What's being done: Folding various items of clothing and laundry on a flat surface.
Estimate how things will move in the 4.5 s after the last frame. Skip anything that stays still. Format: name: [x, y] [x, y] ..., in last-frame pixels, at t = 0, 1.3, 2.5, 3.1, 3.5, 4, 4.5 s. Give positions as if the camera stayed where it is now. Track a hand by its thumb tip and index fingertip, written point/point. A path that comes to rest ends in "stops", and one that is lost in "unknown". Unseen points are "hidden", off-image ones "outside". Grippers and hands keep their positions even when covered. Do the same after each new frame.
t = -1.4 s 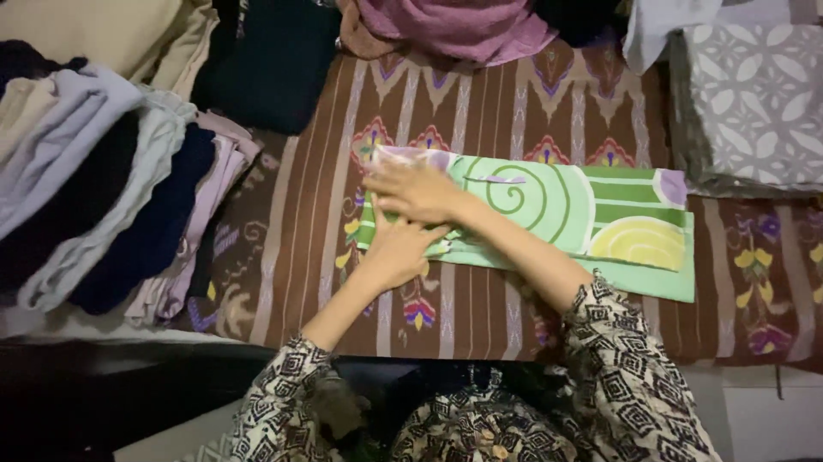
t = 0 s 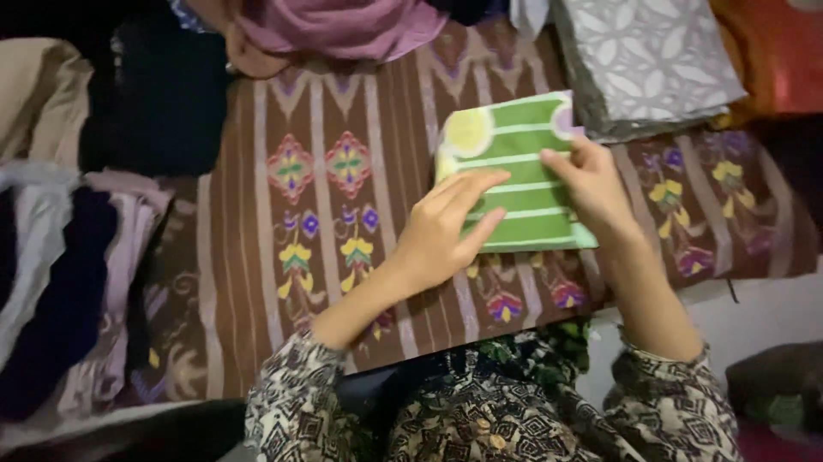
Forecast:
green striped cloth with yellow circles: [514, 173] [530, 186] [645, 40] [650, 20] stops
left hand: [504, 219]/[505, 173] [443, 223]/[441, 199] [406, 198]/[414, 192] [392, 160]/[379, 127] [387, 158]/[376, 127] [383, 158]/[368, 126] [383, 155]/[367, 130]
right hand: [540, 157]/[535, 144] [569, 193]/[570, 150] [628, 102]/[698, 79] [447, 141]/[446, 111] [482, 58]/[483, 46] unknown

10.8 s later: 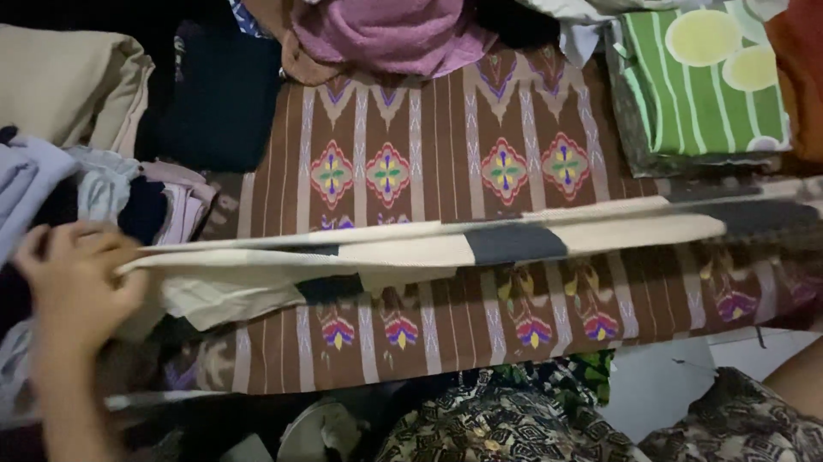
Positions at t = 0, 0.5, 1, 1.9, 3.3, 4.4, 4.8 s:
cream, grey and navy checked cloth: [476, 246] [487, 255] [470, 232] [471, 231] [551, 218] [668, 204] [664, 231]
left hand: [141, 272]/[137, 262] [167, 246]/[162, 240] [217, 213]/[205, 183] [247, 254]/[228, 240] [408, 248]/[410, 241] [535, 330]/[546, 284] [524, 244]/[510, 214]

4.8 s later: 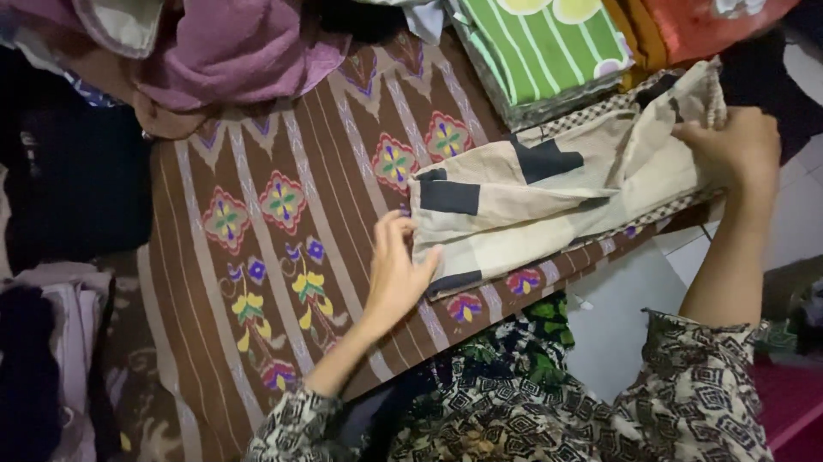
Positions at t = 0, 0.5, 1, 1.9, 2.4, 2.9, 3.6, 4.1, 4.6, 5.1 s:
cream, grey and navy checked cloth: [566, 193] [503, 187] [356, 230] [355, 231] [339, 228] [351, 219] [351, 230] [339, 228] [381, 177] [409, 182]
left hand: [441, 250]/[417, 226] [340, 229]/[290, 176] [233, 295]/[179, 249] [268, 316]/[234, 282] [350, 354]/[346, 347] [271, 289]/[266, 273] [308, 348]/[299, 338] [217, 323]/[190, 297] [385, 223]/[384, 200] [417, 217]/[393, 168]
right hand: [682, 132]/[710, 121] [644, 118]/[663, 101] [444, 137]/[443, 95] [395, 185]/[387, 143] [333, 304]/[314, 295] [326, 297]/[319, 293] [402, 159]/[395, 117] [311, 310]/[288, 264] [397, 128]/[394, 110] [429, 144]/[446, 129]

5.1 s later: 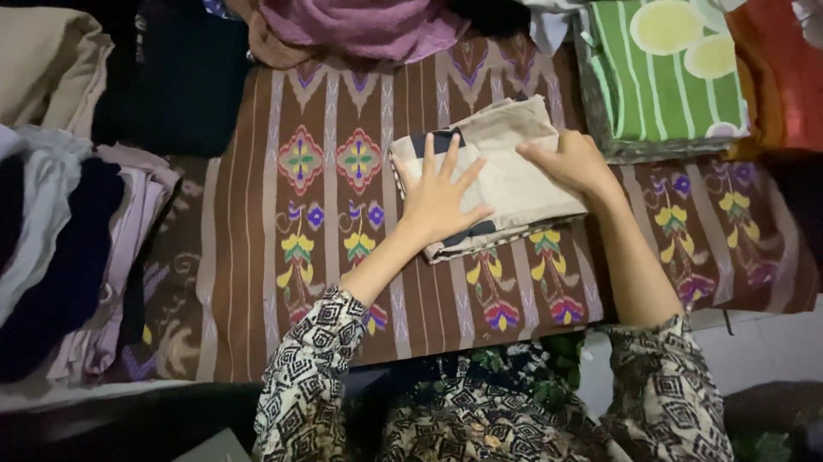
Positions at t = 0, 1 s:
cream, grey and navy checked cloth: [491, 177] [643, 57]
left hand: [491, 212]/[482, 159] [411, 153]/[411, 149]
right hand: [524, 147]/[541, 138] [691, 93]/[682, 91]

